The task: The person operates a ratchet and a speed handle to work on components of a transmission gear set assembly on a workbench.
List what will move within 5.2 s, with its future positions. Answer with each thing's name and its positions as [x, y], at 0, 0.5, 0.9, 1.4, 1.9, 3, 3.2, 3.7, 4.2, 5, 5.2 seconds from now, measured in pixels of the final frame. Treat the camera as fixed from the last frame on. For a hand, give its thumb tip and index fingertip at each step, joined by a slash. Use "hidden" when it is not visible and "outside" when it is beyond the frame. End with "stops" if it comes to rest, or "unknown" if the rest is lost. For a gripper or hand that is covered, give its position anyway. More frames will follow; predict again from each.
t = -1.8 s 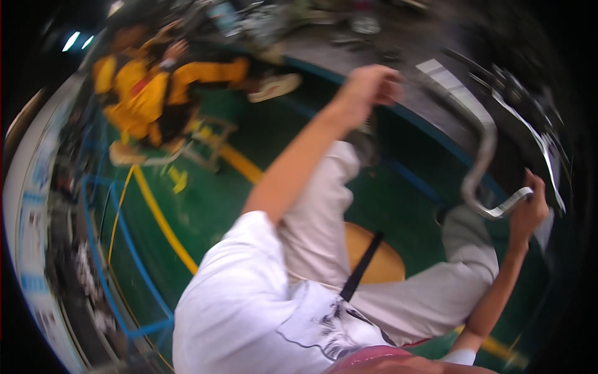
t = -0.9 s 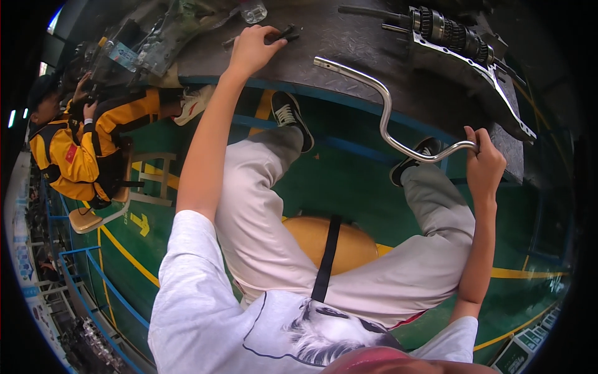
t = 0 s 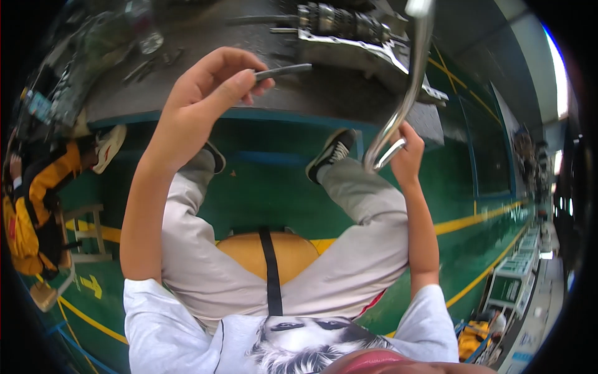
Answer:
chrome speed handle: [385, 136] [499, 144] [489, 123] [490, 133] [459, 154] [278, 89] [221, 125] [209, 138] [245, 145] [305, 160] [344, 153]
dark threaded bolt: [282, 71] [337, 132] [387, 162] [366, 139] [293, 81] hidden hidden [177, 62] stops
left hand: [242, 75]/[255, 69] [320, 133]/[324, 128] [366, 159]/[370, 156] [341, 137]/[349, 135] [273, 83]/[278, 84] [129, 8]/outside [119, 13]/outside [149, 39]/[232, 33] [216, 70]/[234, 115] [261, 51]/[286, 59] [258, 59]/[298, 67]
right hand: [391, 120]/[392, 132] [471, 102]/[460, 132] [483, 110]/[473, 140] [477, 106]/[467, 135] [438, 96]/[430, 129] [307, 118]/[321, 140] [302, 116]/[316, 135] [291, 119]/[306, 137] [319, 119]/[335, 122] [285, 148]/[308, 187] [352, 120]/[362, 169]

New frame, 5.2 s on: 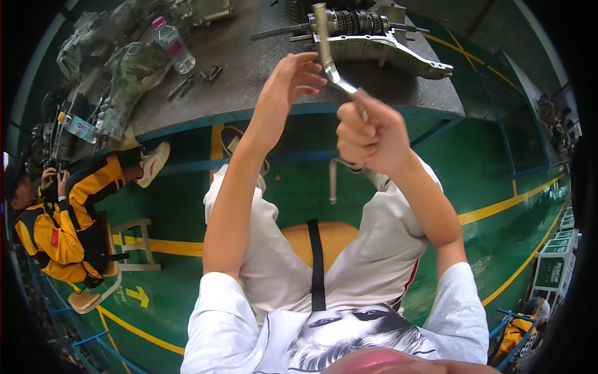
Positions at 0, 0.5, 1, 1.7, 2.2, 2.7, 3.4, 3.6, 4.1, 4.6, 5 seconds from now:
chrome speed handle: [363, 117] hidden [462, 138] [460, 95] [393, 75] [260, 135] [341, 139] [379, 141] [411, 144] [407, 161] [324, 148]
left hand: [283, 57]/[315, 60] [310, 82]/[319, 94] [311, 89]/[317, 99] [325, 98]/[324, 104] [355, 159]/[361, 128] [377, 176]/[372, 177] [231, 239]/[230, 237] [237, 250]/[236, 250] [326, 211]/[311, 191] [377, 260]/[369, 277] [329, 228]/[328, 249]

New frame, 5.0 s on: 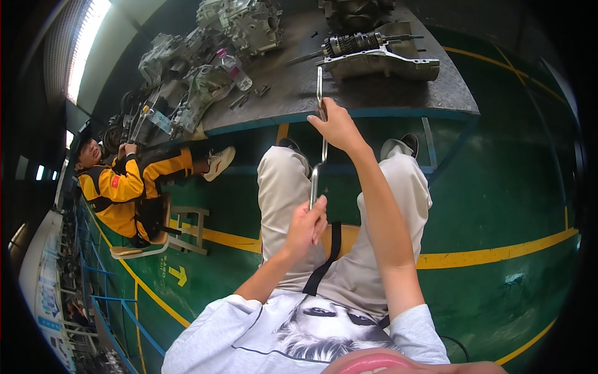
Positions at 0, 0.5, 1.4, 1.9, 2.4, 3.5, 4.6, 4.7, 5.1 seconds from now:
chrome speed handle: [324, 136] [299, 79] [214, 40] [316, 62] [340, 111] [344, 112] stops
left hand: [321, 197]/[319, 216] [303, 126]/[305, 141] [277, 105]/[279, 110] [315, 115]/[317, 135] [329, 115]/[333, 134] [338, 110]/[345, 122] [342, 114]/[343, 130] stops
right hand: [313, 118]/[324, 112] [300, 102]/[289, 123] [319, 107]/[316, 96] [318, 112]/[328, 98] [347, 96]/[320, 105] [346, 99]/[332, 104] [351, 99]/[340, 106] [351, 99]/[339, 106] [350, 97]/[336, 103]

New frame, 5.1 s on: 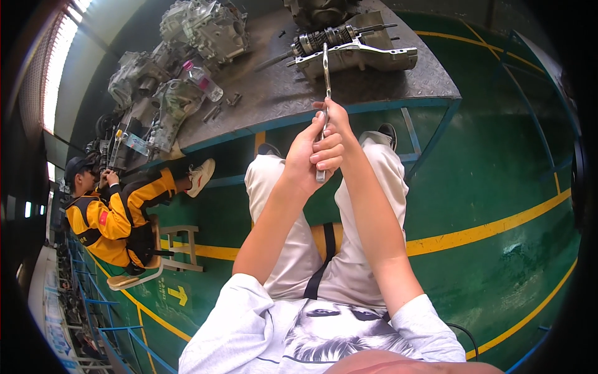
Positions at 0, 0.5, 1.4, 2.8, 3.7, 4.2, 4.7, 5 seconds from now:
left hand: [320, 117]/[324, 134] [324, 118]/[328, 134] [322, 117]/[326, 133] [329, 118]/[335, 134] [325, 118]/[331, 135] [328, 119]/[335, 137] stops

